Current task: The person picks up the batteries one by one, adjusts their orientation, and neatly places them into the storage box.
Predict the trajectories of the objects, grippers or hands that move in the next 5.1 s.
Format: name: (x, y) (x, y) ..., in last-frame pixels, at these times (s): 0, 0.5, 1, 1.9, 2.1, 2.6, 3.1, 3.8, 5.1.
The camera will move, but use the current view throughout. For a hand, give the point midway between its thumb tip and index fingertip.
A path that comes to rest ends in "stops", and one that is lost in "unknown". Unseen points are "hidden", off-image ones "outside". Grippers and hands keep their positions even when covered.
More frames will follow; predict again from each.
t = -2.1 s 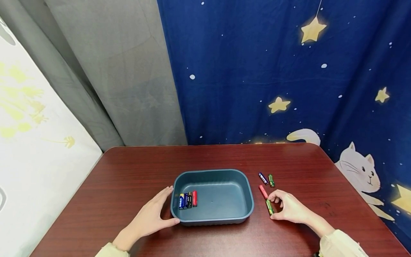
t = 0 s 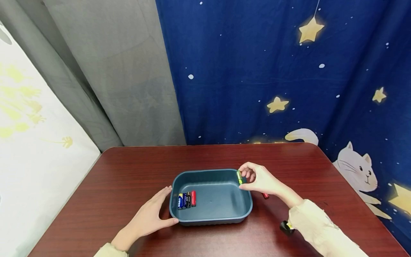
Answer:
light green battery: (240, 178) (218, 179) (207, 188) (200, 196) (198, 197) (197, 196) (201, 199) stops
right hand: (235, 180) (213, 183) (202, 191) (195, 199) (193, 200) (191, 200) (194, 196) (210, 187) (261, 190)

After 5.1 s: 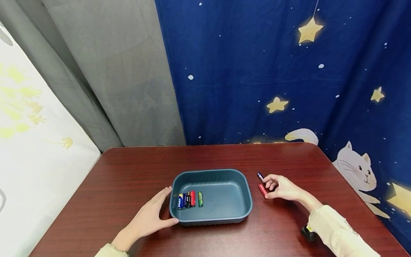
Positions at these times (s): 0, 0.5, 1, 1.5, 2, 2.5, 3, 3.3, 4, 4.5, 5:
red battery: (263, 191) (264, 192) (262, 193) (261, 188) (255, 177) (242, 173) (225, 179) (214, 184) (206, 196) (205, 198) (200, 199)
right hand: (261, 190) (260, 193) (258, 195) (257, 191) (250, 179) (237, 175) (219, 180) (209, 186) (201, 199) (199, 201) (194, 202)

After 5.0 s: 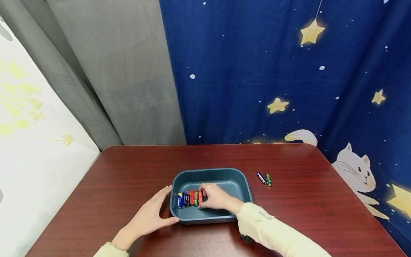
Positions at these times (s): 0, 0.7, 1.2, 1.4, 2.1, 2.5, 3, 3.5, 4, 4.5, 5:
dark green battery: (268, 180) (268, 180) (268, 180) (268, 180) (268, 180) (268, 180) (269, 180) (271, 181) (272, 179) (264, 172) (244, 173)
right hand: (195, 201) (199, 191) (228, 176) (241, 173) (266, 175) (266, 180) (265, 181) (266, 182) (267, 181) (259, 174) (238, 174)

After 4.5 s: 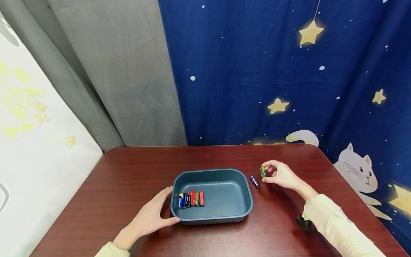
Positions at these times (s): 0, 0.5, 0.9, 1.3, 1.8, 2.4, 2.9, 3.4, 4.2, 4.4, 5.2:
dark green battery: (263, 172) (243, 173) (224, 180) (213, 190) (207, 197) stops
right hand: (259, 174) (238, 175) (220, 182) (208, 193) (203, 200) (201, 200) (206, 193) (230, 174) (245, 186) (242, 188) (241, 189)

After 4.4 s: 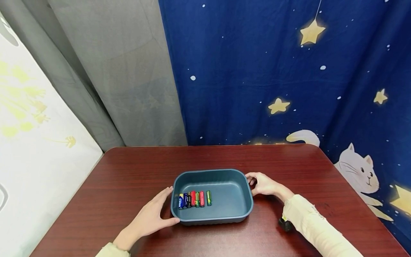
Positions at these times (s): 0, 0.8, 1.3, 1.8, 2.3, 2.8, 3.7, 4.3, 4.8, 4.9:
dark blue battery: hidden (251, 183) (254, 182) (257, 174) (240, 174) (221, 182) (214, 195) (212, 196) (213, 194) (215, 195)
right hand: (242, 189) (241, 190) (250, 185) (253, 176) (236, 176) (217, 182) (209, 198) (206, 199) (208, 193) (209, 191)

